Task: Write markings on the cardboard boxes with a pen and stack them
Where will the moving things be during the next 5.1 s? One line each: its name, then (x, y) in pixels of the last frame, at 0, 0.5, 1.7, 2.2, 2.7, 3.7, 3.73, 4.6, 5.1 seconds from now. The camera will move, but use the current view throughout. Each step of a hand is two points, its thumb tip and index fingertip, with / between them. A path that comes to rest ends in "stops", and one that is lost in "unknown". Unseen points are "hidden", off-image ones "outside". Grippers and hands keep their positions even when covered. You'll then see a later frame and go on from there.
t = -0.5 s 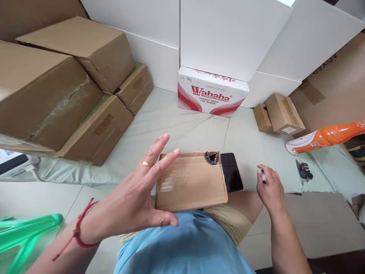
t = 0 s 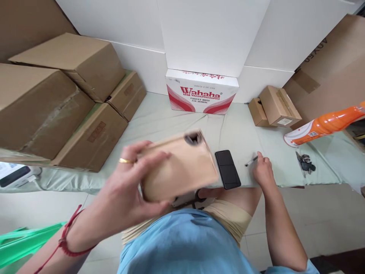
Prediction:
plain brown box with black-marked torn corner: (178, 167) (194, 118) (195, 115) (195, 115) (195, 115) (190, 120) (192, 120) (133, 139) (141, 134)
black smartphone: (228, 169) (226, 167) (211, 146) (194, 149) (202, 148) (221, 166) (226, 167) stops
left hand: (168, 189)/(169, 155) (202, 131)/(187, 119) (191, 136)/(184, 141) unknown
right hand: (258, 166)/(258, 155) (221, 177)/(236, 166) (202, 161)/(224, 143) (186, 162)/(209, 143) (192, 162)/(217, 145) (206, 156)/(217, 142) (204, 152)/(214, 138) (164, 171)/(164, 162) (211, 170)/(209, 171)

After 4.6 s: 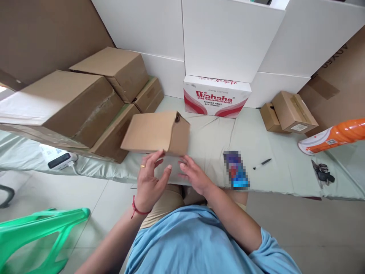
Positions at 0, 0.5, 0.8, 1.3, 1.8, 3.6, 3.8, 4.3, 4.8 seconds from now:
plain brown box with black-marked torn corner: (158, 133) (159, 132) (169, 131) (162, 118) (160, 109) (162, 103) stops
long taped brown box with white label: (294, 113) (294, 113) (294, 113) (294, 113) (294, 113) (297, 108) (286, 125) (237, 160) (217, 181)
left hand: (171, 165)/(163, 152) (149, 149)/(128, 142) (168, 172)/(166, 178) (183, 141)/(186, 129) (188, 123)/(187, 117) (164, 169)/(166, 152) (164, 169)/(166, 154) (154, 161)/(155, 172) (176, 182)/(177, 165)
right hand: (179, 166)/(178, 159) (221, 170)/(219, 172) (267, 170)/(266, 170) (264, 174)/(263, 173) (263, 174)/(262, 173) (305, 123)/(309, 125) (316, 148)/(298, 144) (272, 182)/(259, 174) (267, 211)/(248, 180)

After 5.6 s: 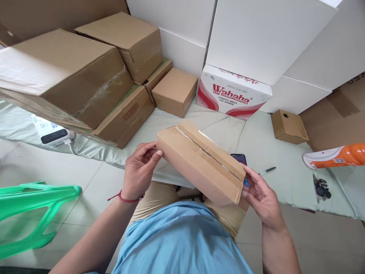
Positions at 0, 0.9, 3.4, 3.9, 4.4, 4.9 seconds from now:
pen with clear barrel and black grip: (267, 170) (267, 170) (267, 170) (266, 169) (281, 154) (223, 136)
long taped brown box with white label: (202, 162) (212, 164) (190, 163) (206, 176) (207, 172) (206, 169)
right hand: (243, 190)/(243, 167) (254, 180)/(248, 164) (229, 200)/(223, 191) (268, 171)/(263, 168) (269, 148)/(273, 149) (213, 133)/(212, 136)

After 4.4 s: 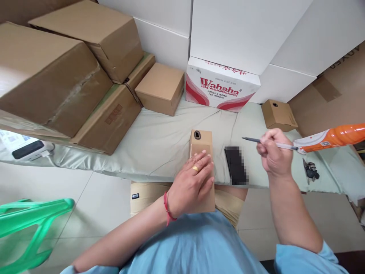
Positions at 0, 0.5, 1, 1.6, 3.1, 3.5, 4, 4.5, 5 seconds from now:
pen with clear barrel and black grip: (273, 144) (214, 131) (212, 130) (210, 130) (213, 132) (215, 132) (215, 131) (214, 131) (212, 130)
right hand: (261, 139)/(264, 140) (205, 129)/(204, 132) (205, 129)/(204, 132) (202, 130)/(201, 133) (206, 131)/(206, 138) (208, 131)/(208, 137) (209, 129)/(208, 135) (208, 129)/(206, 134) (203, 130)/(202, 134)

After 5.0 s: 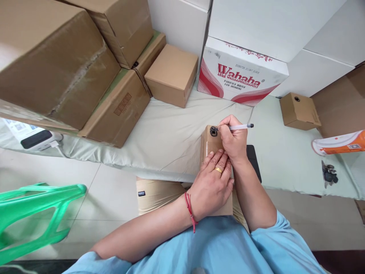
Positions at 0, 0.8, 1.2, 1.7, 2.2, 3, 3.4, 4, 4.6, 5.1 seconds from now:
pen with clear barrel and black grip: (235, 128) (233, 126) (235, 127) (238, 130) (286, 158) (282, 166) stops
black smartphone: (254, 163) (254, 163) (254, 163) (254, 163) (254, 163) (249, 163) (248, 161) (249, 151) (223, 153) (260, 159)
left hand: (232, 180)/(233, 160) (232, 180)/(233, 160) (232, 179)/(233, 160) (232, 179)/(232, 160) (225, 174)/(230, 167) (219, 211)/(225, 193) (218, 202)/(229, 191) (218, 201)/(229, 190) (218, 201)/(230, 197) (183, 179)/(179, 191)
right hand: (221, 126)/(221, 131) (223, 125)/(222, 129) (225, 124)/(225, 130) (228, 127)/(228, 133) (280, 151)/(276, 149) (243, 174)/(256, 167) (240, 171)/(255, 165) (234, 166)/(254, 146) (206, 168)/(233, 144) (249, 165)/(267, 157)

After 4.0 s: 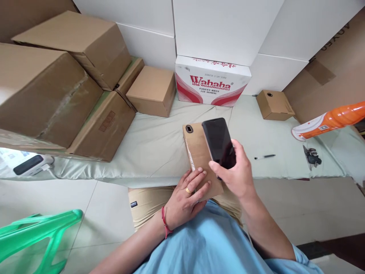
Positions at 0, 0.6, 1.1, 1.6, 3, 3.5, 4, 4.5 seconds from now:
black smartphone: (219, 144) (194, 148) (241, 152) (240, 155) (241, 160) stops
long taped brown box with white label: (200, 160) (201, 161) (203, 161) hidden (130, 137) stops
left hand: (204, 196)/(212, 184) (204, 196)/(213, 190) (169, 181)/(168, 193) unknown
right hand: (211, 160)/(229, 140) (184, 165)/(206, 141) (234, 159)/(250, 150) (234, 163)/(248, 154) (240, 159)/(255, 149) (269, 110)/(298, 103) unknown

